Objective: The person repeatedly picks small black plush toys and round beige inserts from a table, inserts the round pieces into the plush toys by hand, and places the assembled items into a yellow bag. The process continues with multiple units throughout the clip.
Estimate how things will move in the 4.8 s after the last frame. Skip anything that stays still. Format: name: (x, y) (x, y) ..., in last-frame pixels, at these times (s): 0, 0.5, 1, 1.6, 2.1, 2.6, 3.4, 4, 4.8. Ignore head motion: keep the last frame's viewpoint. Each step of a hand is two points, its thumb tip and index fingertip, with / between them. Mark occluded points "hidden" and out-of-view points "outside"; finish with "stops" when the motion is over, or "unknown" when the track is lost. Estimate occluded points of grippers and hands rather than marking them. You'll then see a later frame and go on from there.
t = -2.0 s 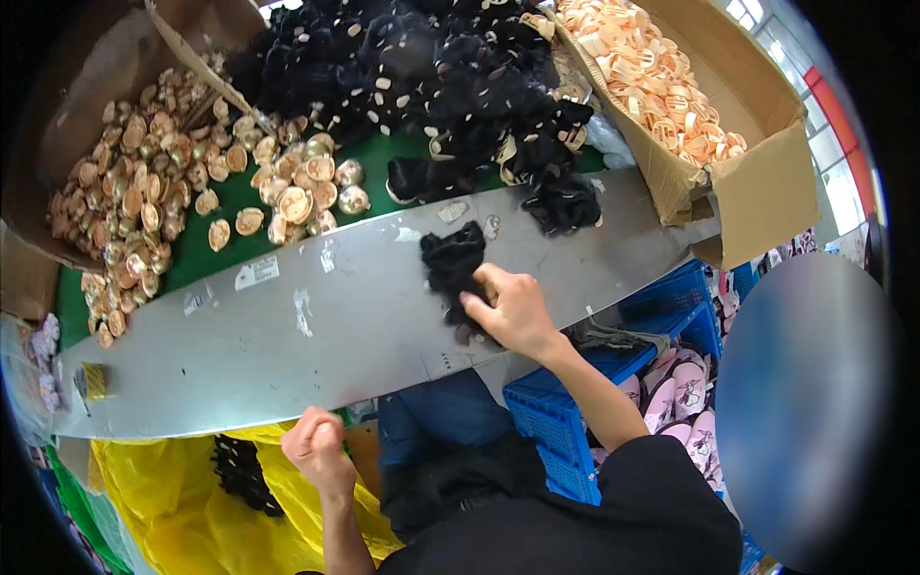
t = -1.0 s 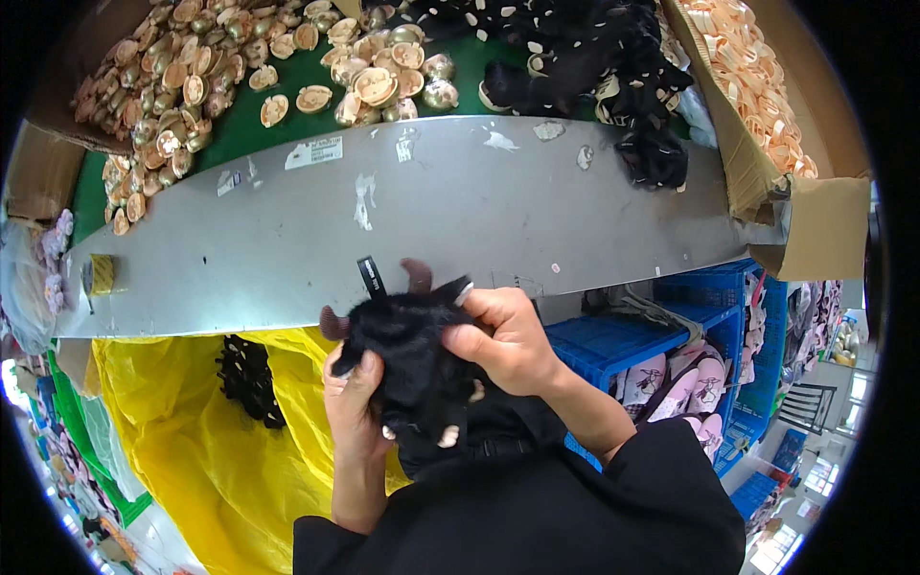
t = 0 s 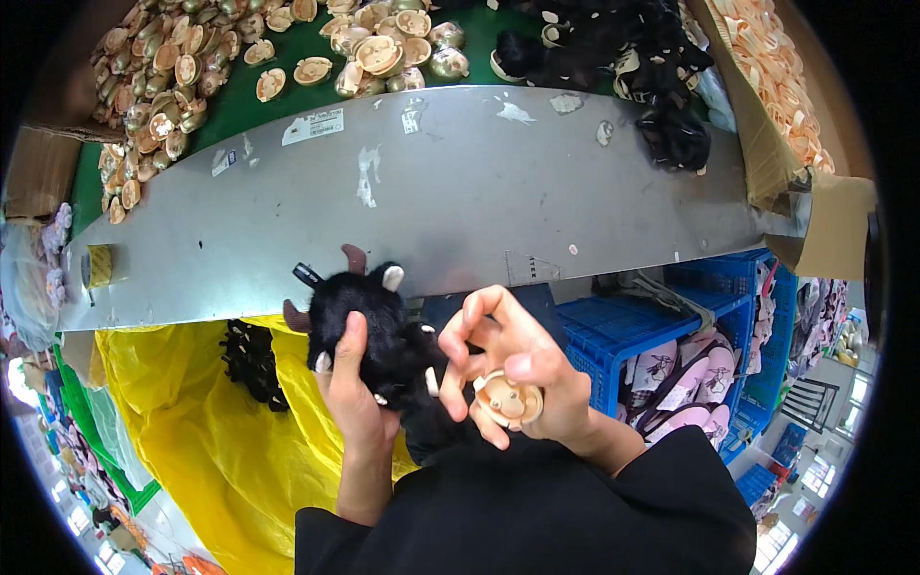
black horned plush toy: (371, 333) (364, 326) (358, 346) (366, 351) (361, 353) (332, 346) (317, 338) (348, 354) (331, 318)
gold and beige domed insert: (507, 400) (483, 339) (473, 352) (441, 335) (422, 339) (357, 332) (344, 325) (347, 310) (362, 311)
left hand: (352, 316)/(346, 286) (350, 315)/(346, 282) (338, 330)/(340, 291) (351, 341)/(360, 318) (379, 345)/(375, 338) (362, 337)/(348, 316) (338, 344)/(347, 327) (361, 369)/(376, 346) (347, 332)/(345, 303)
right hand: (511, 358)/(468, 318) (463, 341)/(458, 286) (437, 352)/(422, 308) (396, 338)/(402, 307) (381, 327)/(395, 311) (356, 329)/(340, 298) (321, 348)/(335, 312) (328, 343)/(348, 302) (349, 336)/(365, 280)

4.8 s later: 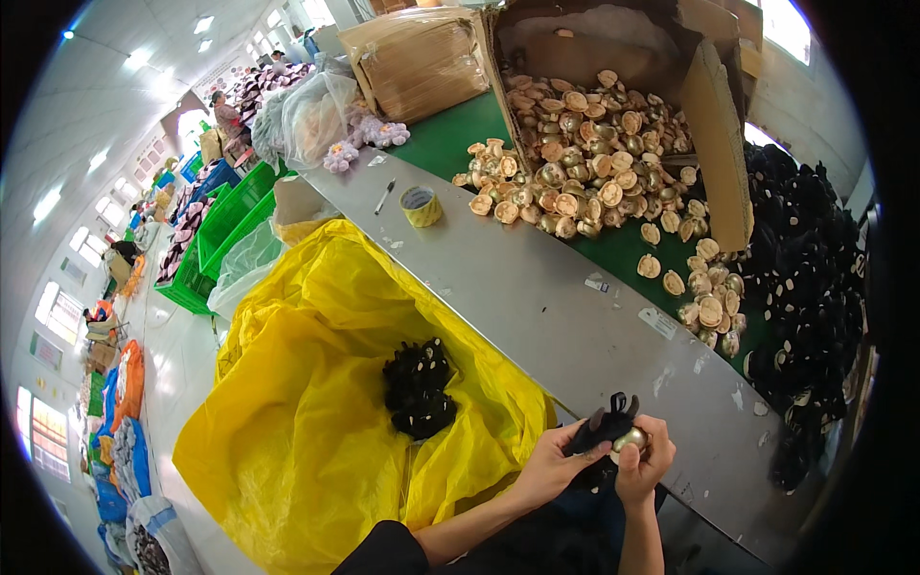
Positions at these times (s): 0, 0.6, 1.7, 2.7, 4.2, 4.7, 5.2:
black horned plush toy: (604, 431) (620, 439) (639, 477) (642, 480) (631, 454) (616, 472) (618, 466)
gold and beige domed insert: (628, 441) (651, 439) (637, 487) hidden hidden hidden hidden
left hand: (606, 445)/(611, 430) (622, 450)/(615, 442) (628, 488)/(636, 467) (634, 484)/(639, 462) (619, 490)/(620, 412) (611, 468)/(616, 451) (613, 474)/(619, 449)
right hand: (624, 447)/(633, 428) (642, 424)/(648, 416) (621, 499)/(641, 483) (633, 489)/(650, 491) (618, 479)/(631, 470) (620, 484)/(651, 458) (625, 476)/(640, 458)

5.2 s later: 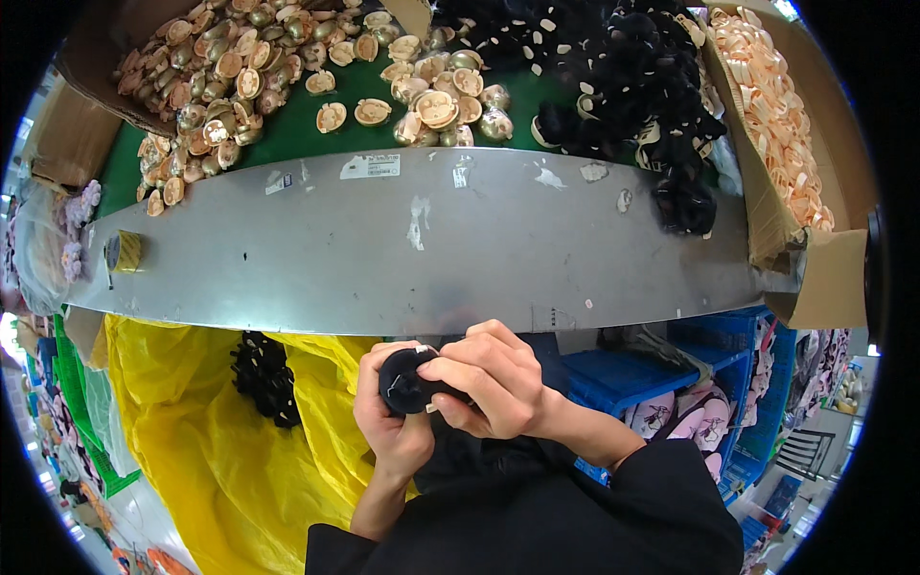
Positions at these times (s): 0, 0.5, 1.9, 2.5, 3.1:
black horned plush toy: (417, 379) (416, 383) (439, 360) (425, 394) (434, 396)
beige slotted round disc: hidden hidden (547, 270) (454, 380) (453, 374)
left hand: (428, 381)/(409, 352) (411, 397)/(398, 357) (444, 373)/(431, 342) (468, 385)/(446, 370) (467, 372)/(447, 363)
right hand: (431, 390)/(426, 364) (501, 329)/(504, 289) (575, 254)/(553, 241) (460, 344)/(460, 340) (447, 354)/(449, 345)

